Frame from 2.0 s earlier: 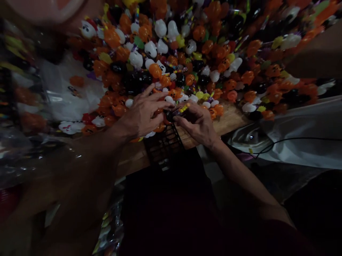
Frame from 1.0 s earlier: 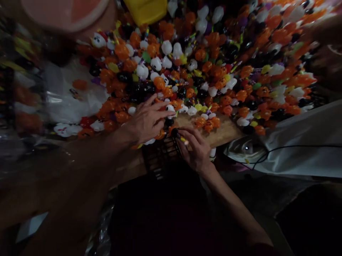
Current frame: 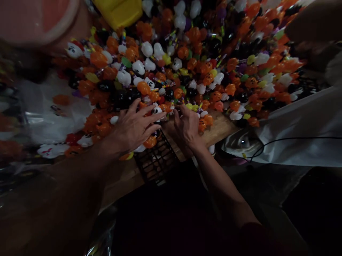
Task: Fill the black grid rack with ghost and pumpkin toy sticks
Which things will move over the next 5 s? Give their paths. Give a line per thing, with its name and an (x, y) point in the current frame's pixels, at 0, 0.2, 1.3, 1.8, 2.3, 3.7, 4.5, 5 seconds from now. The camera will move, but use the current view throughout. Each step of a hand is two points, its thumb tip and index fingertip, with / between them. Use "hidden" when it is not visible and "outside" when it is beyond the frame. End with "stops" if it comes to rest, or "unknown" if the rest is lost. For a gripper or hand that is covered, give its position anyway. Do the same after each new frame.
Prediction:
black toy stick with orange collar: (170, 94) (171, 103) (175, 141) (175, 140) (170, 123) (169, 134) (164, 131) (160, 128)
left hand: (158, 124)/(165, 114) (158, 126)/(164, 111) (158, 126)/(161, 114) (158, 125)/(162, 114) (157, 125)/(160, 113) (163, 130)/(163, 111) unknown

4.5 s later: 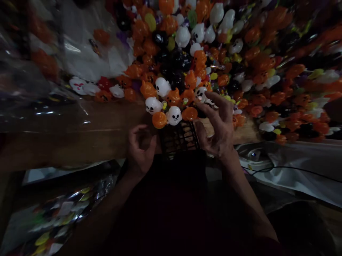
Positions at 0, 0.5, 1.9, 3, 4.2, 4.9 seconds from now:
black grid rack: (179, 137) (171, 136) (171, 136) (174, 136) stops
right hand: (200, 122)/(195, 104) (185, 126)/(183, 121) (181, 121)/(181, 119) (191, 120)/(187, 120) (253, 101)/(265, 79) (226, 44)/(214, 48)

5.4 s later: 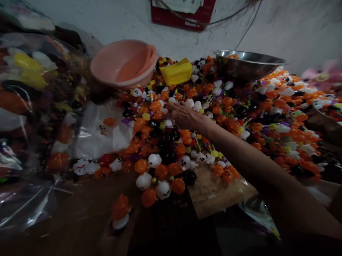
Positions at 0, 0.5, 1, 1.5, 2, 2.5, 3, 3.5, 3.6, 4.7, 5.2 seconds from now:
black grid rack: (172, 212) (172, 212) (172, 212) (172, 212) (163, 209) (166, 204) (166, 204) (166, 204) (166, 204) (165, 204) (164, 214)
orange pumpkin stick with white collar: (121, 210) outside (139, 243) (96, 251) (112, 236) (103, 254) outside (180, 220) (181, 217) (178, 203) (168, 208)
white ghost stick with red collar: (172, 102) (206, 111) (160, 225) (181, 215) (164, 199) (153, 201) (145, 217) stops
left hand: (134, 211)/(125, 207) (136, 217)/(137, 196) (162, 253)/outside (132, 245)/(138, 232) (137, 243)/(140, 230) (133, 250)/(135, 238) outside/(150, 234) (141, 245)/(134, 229) (143, 238)/(135, 223) (155, 210)/(151, 203) (153, 208)/(148, 199)
right hand: (175, 120)/(165, 120) (178, 109)/(184, 117) outside/(153, 228) (160, 223)/(160, 220) (152, 207)/(156, 206) (149, 208)/(150, 208) outside (167, 235)/(163, 232) (167, 233)/(164, 228) (171, 211)/(168, 210) (175, 216)/(172, 211)

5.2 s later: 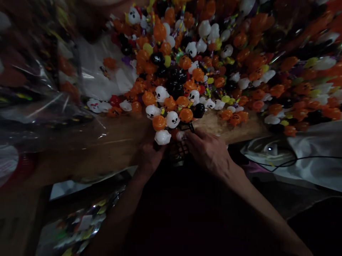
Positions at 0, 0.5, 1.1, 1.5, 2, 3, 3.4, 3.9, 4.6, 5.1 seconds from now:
orange pumpkin stick with green collar: hidden hidden hidden hidden (242, 23) (179, 130) (176, 133) stops
black toy stick with yellow collar: hidden hidden hidden hidden hidden hidden hidden hidden (231, 46) (213, 123)
left hand: (167, 140)/(161, 135) (166, 144)/(160, 122) (171, 129)/(175, 128) (170, 128)/(173, 127) (169, 128)/(171, 126) (166, 129)/(171, 126) (184, 139)/(174, 126) (178, 138)/(177, 129) stops
right hand: (187, 140)/(184, 139) (178, 136)/(170, 130) (215, 70)/(204, 70) (183, 55)/(176, 61) (217, 64)/(221, 57) (174, 137)/(174, 140) (176, 139)/(173, 139) (211, 74)/(207, 77) (213, 75)/(216, 87) (203, 135)/(204, 133)

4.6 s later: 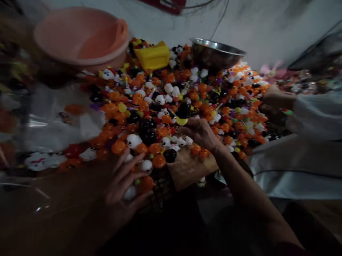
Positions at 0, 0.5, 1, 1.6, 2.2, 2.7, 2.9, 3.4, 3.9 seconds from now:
black toy stick with yellow collar: (183, 112) (183, 164) (166, 171) (160, 176) (161, 178) stops
orange pumpkin stick with white collar: hidden hidden hidden hidden hidden hidden hidden (181, 154) (162, 183)
left hand: (149, 185)/(147, 177) (148, 187)/(147, 177) (148, 187)/(146, 176) (146, 188)/(144, 177) (166, 180)/(161, 170) (162, 183)/(163, 173) (162, 185)/(164, 172) (160, 191)/(166, 179) (156, 187)/(170, 179)
right hand: (175, 129)/(180, 133) (176, 177)/(177, 174) (160, 177)/(158, 182) (160, 180)/(158, 186) (161, 182)/(157, 185) (177, 121)/(175, 123) (152, 112)/(152, 108) (192, 143)/(192, 145) (170, 179)/(169, 172)

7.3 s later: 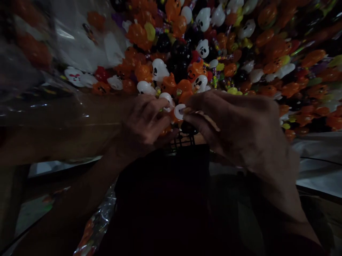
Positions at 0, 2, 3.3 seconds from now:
left hand: (177, 132)/(172, 119) (179, 132)/(172, 111) (187, 111)/(196, 102)
right hand: (184, 117)/(178, 118) (179, 119)/(173, 106) (197, 6)/(193, 11)

